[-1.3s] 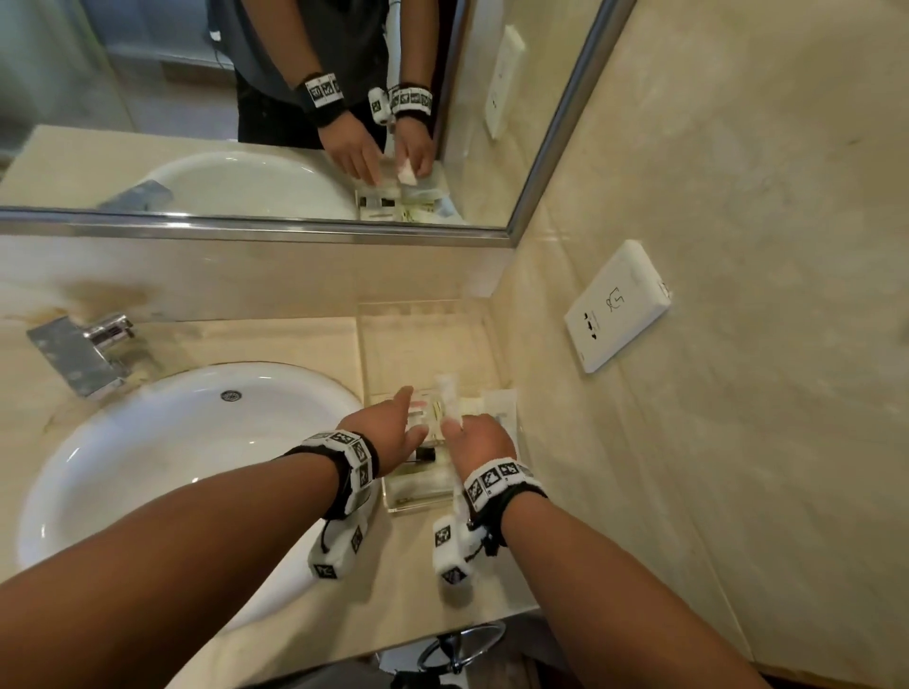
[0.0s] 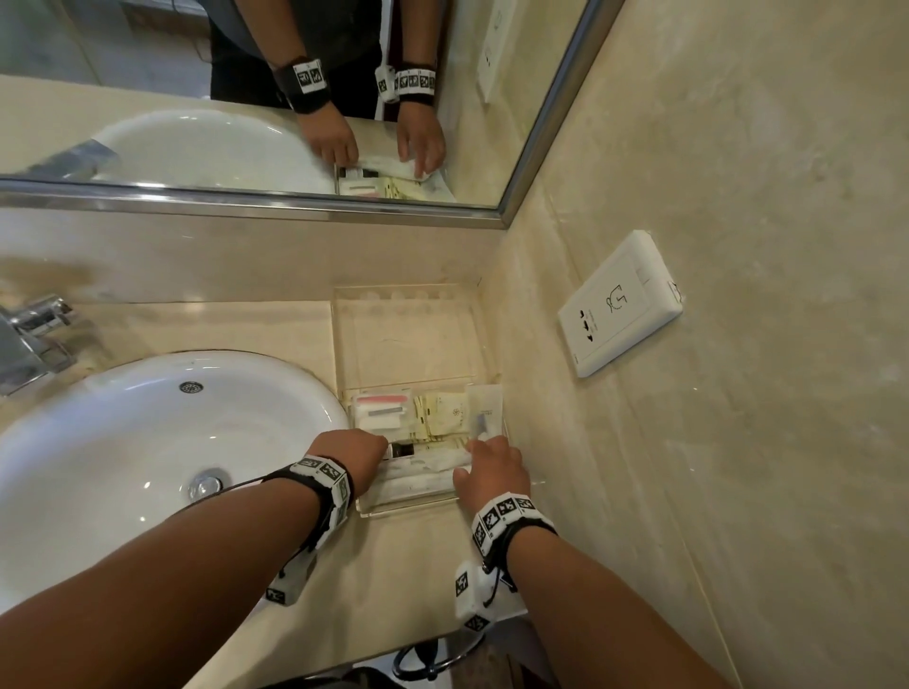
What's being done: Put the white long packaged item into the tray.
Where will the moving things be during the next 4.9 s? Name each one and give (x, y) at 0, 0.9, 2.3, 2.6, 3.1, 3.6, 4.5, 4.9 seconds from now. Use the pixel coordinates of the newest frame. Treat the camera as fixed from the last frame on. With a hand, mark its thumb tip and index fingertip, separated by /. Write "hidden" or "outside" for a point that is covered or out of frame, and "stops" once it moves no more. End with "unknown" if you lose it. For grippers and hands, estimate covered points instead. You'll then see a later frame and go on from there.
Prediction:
long white packet: (422, 470) (435, 449) (430, 445) (430, 442) (433, 446) (433, 442) (434, 467) (434, 467)
left hand: (367, 458)/(368, 459) (420, 447)/(408, 409) (441, 476)/(424, 431) (439, 475)/(423, 429) (436, 473)/(415, 418) (436, 471)/(418, 423) (385, 518)/(385, 432) (385, 519)/(388, 431)
right hand: (460, 468)/(470, 444) (445, 420)/(465, 388) (430, 438)/(433, 407) (432, 438)/(434, 408) (432, 439)/(439, 402) (433, 436)/(438, 403) (475, 485)/(478, 492) (459, 485)/(463, 483)

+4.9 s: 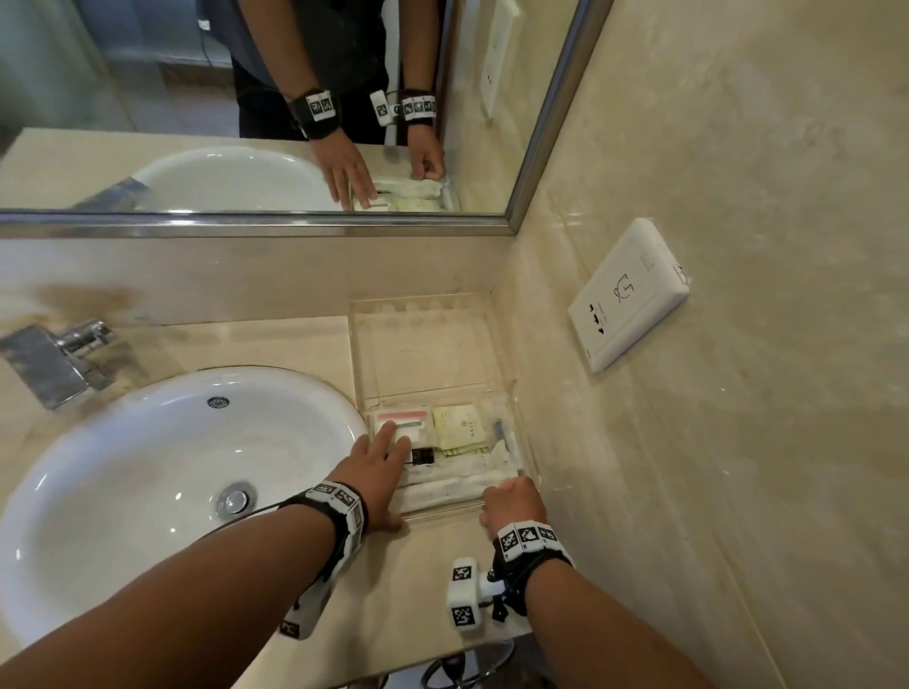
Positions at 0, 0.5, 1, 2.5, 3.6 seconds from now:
clear plastic toiletry tray: (443, 457) (444, 449) (440, 433) (425, 371) (422, 342)
left hand: (405, 526)/(406, 438) (403, 518)/(411, 433) (401, 498)/(407, 419) (366, 419)/(394, 403) (341, 415)/(369, 394)
right hand: (479, 493)/(484, 491) (482, 480)/(485, 476) (481, 466)/(484, 462) (468, 423)/(468, 408) (456, 395)/(458, 391)

